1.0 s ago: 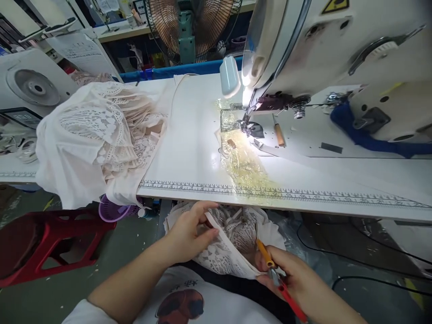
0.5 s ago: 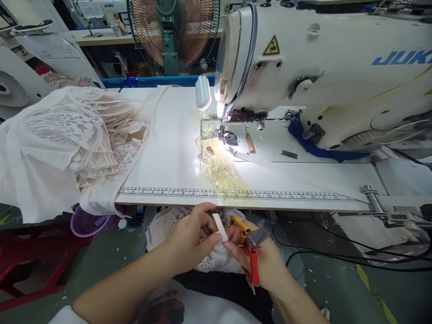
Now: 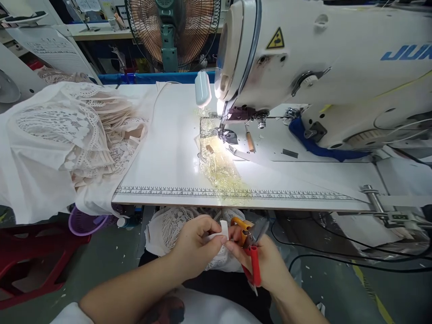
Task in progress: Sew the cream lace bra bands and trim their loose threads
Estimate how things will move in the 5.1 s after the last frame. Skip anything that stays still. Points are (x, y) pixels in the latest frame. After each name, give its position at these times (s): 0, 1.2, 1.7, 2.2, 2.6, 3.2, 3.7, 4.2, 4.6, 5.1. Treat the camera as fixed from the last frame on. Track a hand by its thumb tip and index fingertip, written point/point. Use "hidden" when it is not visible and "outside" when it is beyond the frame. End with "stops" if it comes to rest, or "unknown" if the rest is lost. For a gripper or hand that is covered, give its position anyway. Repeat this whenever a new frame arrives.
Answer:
scissors with red and orange handles: (251, 247) (294, 251) (280, 231) (268, 263) (269, 265) (266, 258) (261, 242) (260, 244) (251, 253) (253, 263)
cream lace bra: (217, 249) (242, 251) (240, 249) (227, 257) (227, 257) (229, 250) (228, 246) (228, 246) (218, 241) (215, 246)
left hand: (223, 235)/(219, 243) (250, 249)/(243, 244) (245, 235)/(237, 248) (236, 229)/(226, 235) (235, 228)/(227, 233) (233, 227)/(224, 234) (237, 230)/(237, 234) (238, 227)/(233, 233) (212, 213)/(208, 216) (198, 230)/(201, 227)
right hand: (224, 246)/(235, 243) (256, 241)/(266, 241) (262, 244)/(256, 233) (262, 280)/(264, 274) (257, 279)/(265, 271) (248, 255)/(266, 264) (236, 238)/(242, 239) (236, 237)/(242, 238) (236, 246)/(246, 247) (239, 253)/(240, 254)

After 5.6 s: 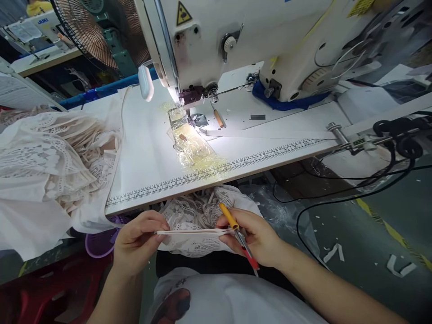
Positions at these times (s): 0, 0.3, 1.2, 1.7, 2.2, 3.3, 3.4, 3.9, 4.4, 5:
scissors with red and orange handles: (240, 238) (242, 246) (224, 199) (229, 154) stops
cream lace bra: (194, 240) (187, 243) (184, 212) (189, 215) (170, 226) (172, 222) (171, 220) (180, 228) (187, 223) (193, 226)
left hand: (164, 234)/(168, 231) (149, 248)/(162, 247) (147, 193)/(153, 191) (143, 199)/(149, 195) (133, 219)/(141, 214) (138, 227)/(141, 224) (142, 226)/(145, 223) (161, 228)/(162, 220) (167, 234)/(163, 228) (173, 239)/(177, 242)
right hand: (224, 235)/(218, 231) (219, 240)/(216, 242) (205, 203)/(210, 200) (233, 155)/(241, 156) (183, 225)/(174, 208) (198, 220)/(190, 222) (202, 217)/(193, 218) (215, 218)/(203, 219) (228, 225)/(205, 224) (219, 223)/(211, 227)

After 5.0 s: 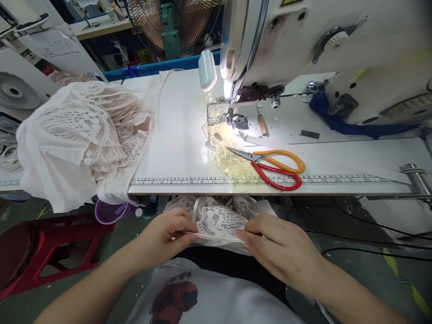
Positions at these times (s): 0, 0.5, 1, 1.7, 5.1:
cream lace bra: (217, 229) (218, 237) (213, 243) (213, 241) (221, 264)
left hand: (194, 236)/(197, 240) (195, 238)/(195, 253) (187, 247)/(195, 247) (184, 247)/(195, 236) unknown
right hand: (248, 237)/(238, 237) (248, 243)/(237, 241) (249, 244)/(236, 245) (248, 245)/(235, 249) (271, 302)/(261, 318)

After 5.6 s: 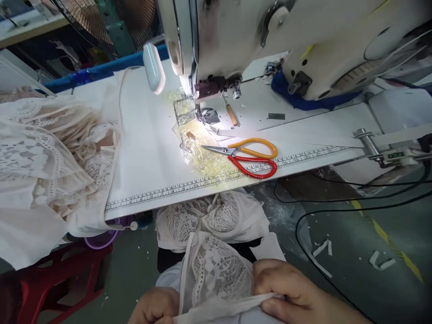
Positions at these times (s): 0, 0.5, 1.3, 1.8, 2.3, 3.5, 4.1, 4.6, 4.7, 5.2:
cream lace bra: (215, 279) (219, 255) (225, 267) (220, 268) (202, 257) (213, 281) (248, 290) (245, 275) (245, 273) (249, 271)
left hand: (171, 313)/outside (215, 274)/(219, 256) (225, 267)/(223, 265) (207, 259)/(207, 257) (166, 268)/(183, 275) (190, 259)/(197, 258) (229, 245)/(229, 248) (229, 235)/(221, 248) (231, 233)/(220, 244) (230, 232)/(230, 220)
right hand: (263, 300)/(261, 311) (225, 264)/(224, 264) (231, 270)/(228, 267) (231, 261)/(233, 265) (248, 254)/(241, 260) (245, 248)/(249, 254) (247, 241)/(244, 257) (249, 240)/(249, 256) (247, 238)/(250, 254) (248, 232)/(247, 240)

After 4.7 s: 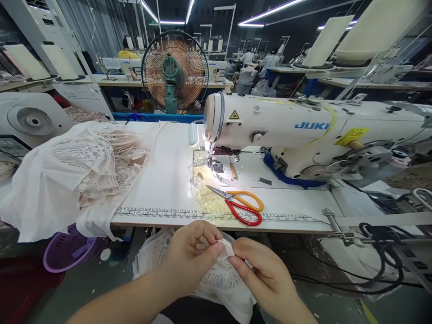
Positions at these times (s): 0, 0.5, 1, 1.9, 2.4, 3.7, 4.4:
scissors with red and orange handles: (235, 202) (235, 202) (235, 202) (248, 218) (244, 274) (238, 253) (236, 273)
cream lace bra: (226, 281) (229, 280) (228, 283) (211, 273) (212, 271) (203, 264) (188, 257)
left hand: (221, 245)/(212, 251) (221, 248)/(223, 236) (225, 248)/(222, 253) (212, 246)/(207, 250) (209, 247)/(206, 250) (206, 240)/(202, 244) (165, 217)/(156, 217)
right hand: (232, 256)/(232, 270) (234, 251)/(232, 257) (230, 251)/(229, 261) (252, 235)/(251, 235) outside/(261, 290) (213, 255)/(218, 251) (219, 264)/(223, 269)

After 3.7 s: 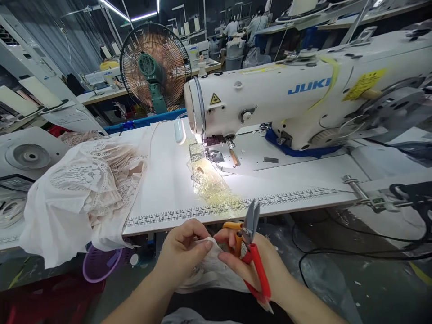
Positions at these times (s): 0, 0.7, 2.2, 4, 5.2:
scissors with red and orange handles: (248, 248) (251, 268) (261, 274) (298, 296) (270, 275)
cream lace bra: (213, 265) (195, 261) (167, 275) (181, 304) (231, 278)
left hand: (211, 241)/(207, 246) (162, 227)/(154, 228) (107, 267)/(101, 262) (121, 281)/(115, 277) (243, 267)/(233, 279)
right hand: (222, 253)/(227, 248) (232, 261)/(237, 264) (240, 283)/(248, 283) (263, 290)/(272, 291) (252, 270)/(257, 269)

